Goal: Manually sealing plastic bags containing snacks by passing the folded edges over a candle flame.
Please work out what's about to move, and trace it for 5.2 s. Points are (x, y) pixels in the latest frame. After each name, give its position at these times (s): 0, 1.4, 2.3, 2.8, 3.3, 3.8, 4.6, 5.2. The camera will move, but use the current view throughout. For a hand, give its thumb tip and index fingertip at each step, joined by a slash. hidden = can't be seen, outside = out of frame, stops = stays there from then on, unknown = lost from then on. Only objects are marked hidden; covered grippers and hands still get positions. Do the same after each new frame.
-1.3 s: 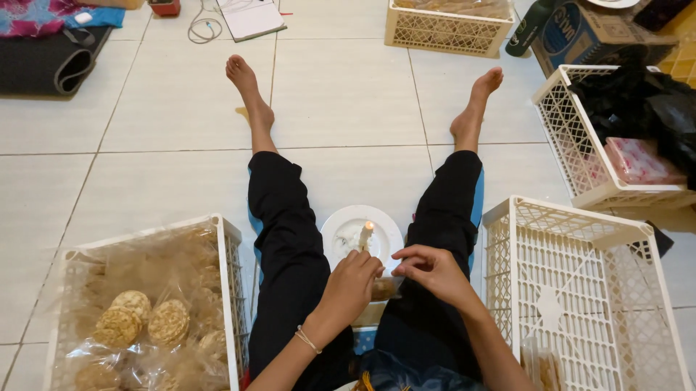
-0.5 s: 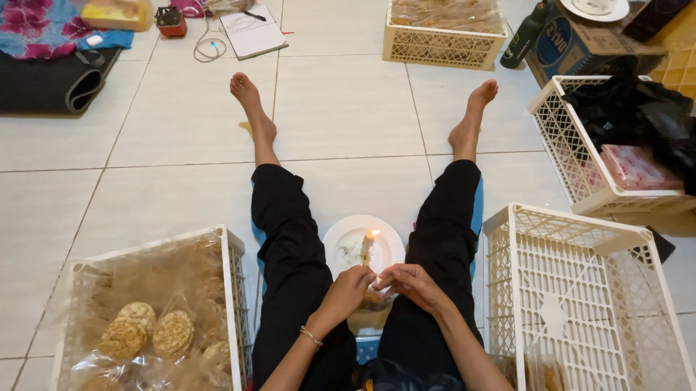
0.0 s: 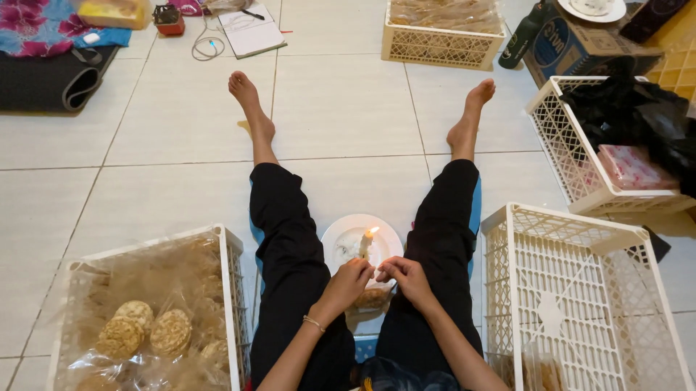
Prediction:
left hand: (372, 268)/(368, 278) (370, 273)/(365, 274) (369, 273)/(366, 274) (371, 274)/(369, 273) (366, 272)/(364, 272) (367, 271)/(363, 276) (358, 278)/(356, 274) (356, 275)/(353, 272)

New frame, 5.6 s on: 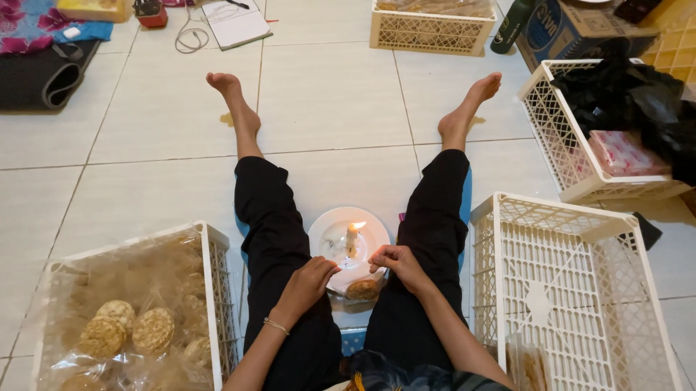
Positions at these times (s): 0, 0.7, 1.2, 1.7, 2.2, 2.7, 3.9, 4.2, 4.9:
clear plastic bag of round crackers: (360, 287) (357, 284) (366, 260) (383, 247) (387, 247) (390, 252) (384, 278) (380, 282) (365, 290)
left hand: (339, 269)/(333, 273) (337, 262)/(332, 273) (331, 227)/(338, 243) (347, 219)/(359, 222) (348, 224)/(352, 237) (363, 222)/(360, 205) (379, 247)/(380, 249) (370, 256)/(369, 263) (359, 271)/(353, 279)
right hand: (371, 257)/(371, 263) (371, 255)/(372, 258) (391, 228)/(386, 232) (428, 208)/(419, 213) (432, 213)/(423, 220) (418, 219)/(409, 223) (409, 246)/(403, 251) (400, 256)/(394, 259) (379, 270)/(375, 269)

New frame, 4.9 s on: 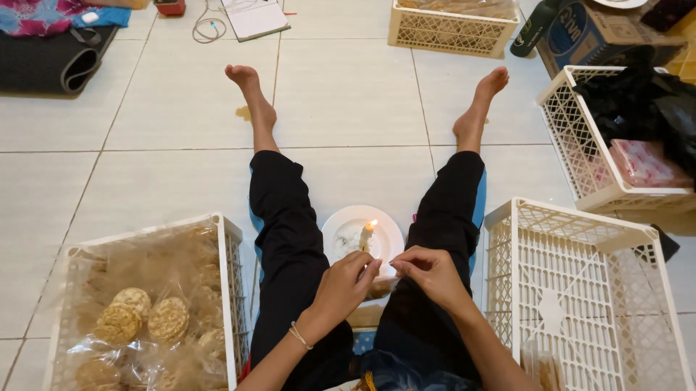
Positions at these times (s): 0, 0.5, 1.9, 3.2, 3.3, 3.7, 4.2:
clear plastic bag of round crackers: (382, 285) (373, 287) (400, 265) (399, 253) (402, 247) (398, 247) (392, 251)
left hand: (377, 265)/(371, 273) (371, 272)/(366, 287) (398, 243)/(397, 241) (389, 231)/(392, 233) (385, 231)/(391, 230) (380, 229)/(384, 227) (375, 234)/(386, 232)
right hand: (397, 266)/(392, 265) (387, 270)/(381, 263) (414, 251)/(411, 248) (413, 229)/(409, 228) (417, 225)/(414, 224) (423, 219)/(419, 219) (424, 226)/(419, 226)

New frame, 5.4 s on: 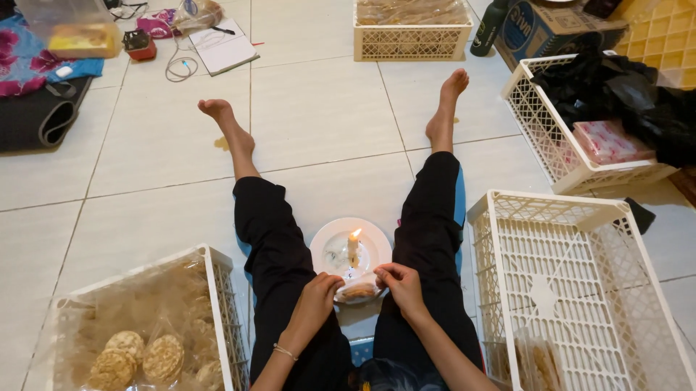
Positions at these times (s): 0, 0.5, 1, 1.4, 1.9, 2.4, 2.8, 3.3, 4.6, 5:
left hand: (339, 287)/(341, 284) (339, 284)/(340, 282) (334, 287)/(336, 284) (332, 288)/(334, 284) (354, 289)/(353, 278) (362, 291)/(361, 288) (357, 296)/(358, 292) (350, 290)/(353, 283) (326, 255)/(336, 255) (327, 265)/(333, 265)
right hand: (378, 271)/(374, 273) (379, 270)/(375, 268) (378, 271)/(375, 270) (377, 273)/(372, 272) (371, 282)/(367, 279) (372, 284)/(368, 283) (373, 285)/(368, 285) (371, 290)/(362, 290) (381, 248)/(375, 254) (375, 259)/(370, 264)

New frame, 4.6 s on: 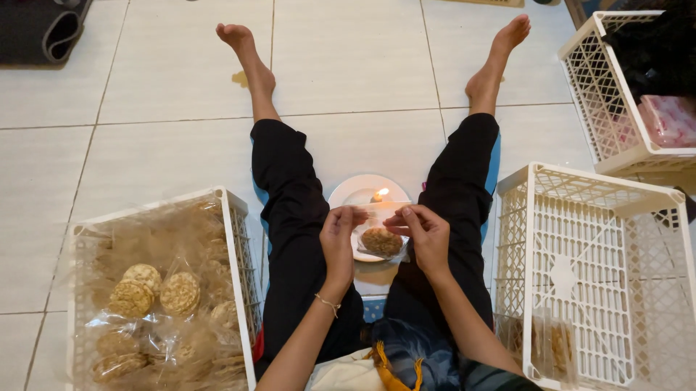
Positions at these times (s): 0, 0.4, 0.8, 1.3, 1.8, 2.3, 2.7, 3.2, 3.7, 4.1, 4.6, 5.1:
clear plastic bag of round crackers: (380, 234) (376, 242) (376, 242) (376, 241) (377, 243) (377, 242) (377, 243) (374, 248) (367, 245) (364, 243) stops
left hand: (347, 208)/(357, 208) (345, 217)/(351, 217) (346, 218)/(349, 215) (350, 217)/(354, 219) (349, 220)/(353, 220) (348, 219)/(352, 220) (351, 217)/(354, 220) (344, 219)/(348, 221) (335, 218)/(340, 221) stops
right hand: (407, 207)/(399, 212) (397, 216)/(391, 220) (395, 217)/(389, 220) (394, 218)/(389, 220) (396, 218)/(390, 221) (395, 218)/(388, 222) (395, 217)/(389, 220) (392, 216)/(387, 219) (381, 211)/(376, 214) stops

